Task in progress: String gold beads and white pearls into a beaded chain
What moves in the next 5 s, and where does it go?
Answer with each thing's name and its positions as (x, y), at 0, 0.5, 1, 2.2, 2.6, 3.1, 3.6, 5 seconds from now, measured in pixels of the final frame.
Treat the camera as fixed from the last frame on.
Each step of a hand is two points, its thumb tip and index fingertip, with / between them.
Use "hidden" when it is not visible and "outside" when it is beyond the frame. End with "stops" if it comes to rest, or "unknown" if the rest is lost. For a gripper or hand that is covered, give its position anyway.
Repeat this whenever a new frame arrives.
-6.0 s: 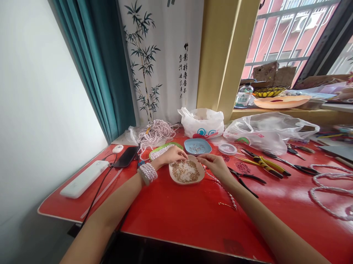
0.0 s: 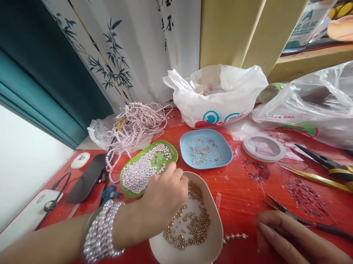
small gold bead: hidden hidden hidden hidden (181, 212) (201, 203) (199, 203) (200, 207)
left hand: (179, 183)/(179, 191) (177, 181)/(176, 187) (176, 196)/(177, 198) (176, 223)/(172, 226) (180, 217)/(179, 217) (201, 204)/(198, 198) (202, 200)/(203, 203) (205, 207)/(202, 202)

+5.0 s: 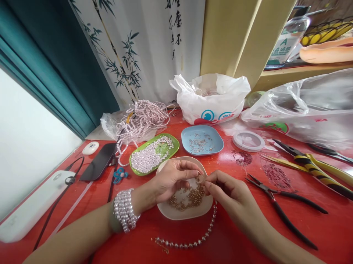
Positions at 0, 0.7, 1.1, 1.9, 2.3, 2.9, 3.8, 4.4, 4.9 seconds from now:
pearl and gold beaded chain: (204, 238) (204, 237) (204, 235) (211, 231) (209, 237) (211, 242) (210, 243) (209, 229) (206, 229)
white pearl: hidden hidden hidden (166, 137) (173, 139) (198, 164) (201, 169) (216, 182) (218, 179)
left hand: (202, 174)/(200, 172) (191, 162)/(194, 162) (159, 143)/(163, 144) (165, 138)/(166, 137) (175, 138)/(174, 140) (200, 163)/(196, 163) (202, 167)/(199, 167) (215, 184)/(209, 180) (223, 184)/(217, 187)
right hand: (205, 181)/(205, 192) (211, 180)/(207, 186) (211, 180)/(207, 184) (209, 182)/(206, 188) (210, 182)/(207, 191) (211, 184)/(210, 196) (208, 184)/(208, 196) (217, 174)/(214, 183) (228, 161)/(221, 168)

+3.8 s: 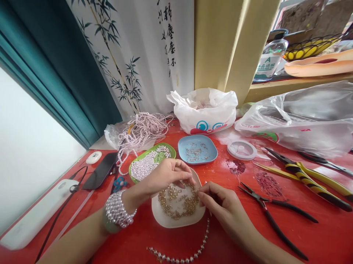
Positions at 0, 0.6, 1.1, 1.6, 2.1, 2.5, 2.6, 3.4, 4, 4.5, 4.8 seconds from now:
pearl and gold beaded chain: (200, 250) (197, 234) (194, 234) (192, 230) (183, 221) (183, 220) (183, 220) (183, 219) (182, 220) (186, 219) (186, 220)
white pearl: (192, 177) (205, 189) (207, 186) hidden hidden hidden hidden hidden hidden hidden hidden
left hand: (193, 175)/(191, 176) (204, 192)/(200, 188) (210, 191)/(206, 195) (210, 195)/(208, 196) (207, 191)/(208, 195) (204, 191)/(204, 192) (204, 191)/(204, 192) (204, 190)/(204, 192) (206, 190)/(205, 189) (207, 190)/(203, 182) (206, 190)/(204, 184)
right hand: (200, 192)/(199, 204) (205, 182)/(203, 190) (214, 169)/(210, 176) (213, 168)/(211, 177) (217, 168)/(214, 166) (218, 183)/(216, 189) (220, 184)/(217, 191) (222, 187)/(215, 196) (220, 188)/(214, 196) (218, 185)/(211, 191) (218, 185)/(210, 191)

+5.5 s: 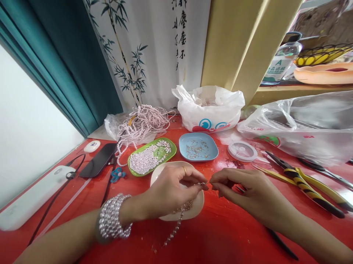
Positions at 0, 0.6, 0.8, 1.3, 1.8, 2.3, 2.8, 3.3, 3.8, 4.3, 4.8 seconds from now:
left hand: (204, 188)/(208, 184) (198, 185)/(202, 181) (199, 181)/(204, 180) (204, 181)/(199, 180) (202, 179)/(202, 176) (203, 181)/(203, 178) (206, 184)/(200, 179) (205, 184)/(200, 180) (207, 186)/(202, 180) (207, 190)/(204, 179) (202, 182)/(203, 183)
right hand: (217, 182)/(212, 188) (213, 185)/(208, 190) (211, 184)/(207, 189) (210, 181)/(208, 186) (210, 180)/(208, 184) (210, 181)/(209, 184) (205, 185)/(210, 188) (206, 185)/(210, 188) (203, 188)/(209, 189) (204, 184)/(209, 188) (203, 187)/(210, 190)

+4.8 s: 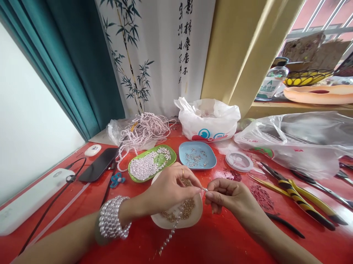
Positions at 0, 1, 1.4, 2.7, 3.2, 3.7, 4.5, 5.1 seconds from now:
pearl and gold beaded chain: (178, 221) (185, 227) (190, 225) (199, 218) (206, 203) (203, 215) (202, 220) (199, 226)
left hand: (201, 189)/(202, 190) (196, 191)/(199, 195) (193, 185)/(194, 187) (195, 192)/(195, 192) (194, 193)/(198, 184) (205, 194)/(202, 193) (203, 196)/(201, 200) (211, 196)/(209, 203)
right hand: (202, 194)/(209, 198) (199, 194)/(204, 198) (219, 176)/(216, 180) (213, 183)/(210, 186) (222, 180)/(223, 185) (213, 185)/(212, 190) (225, 185)/(220, 193) (217, 191)/(213, 198)

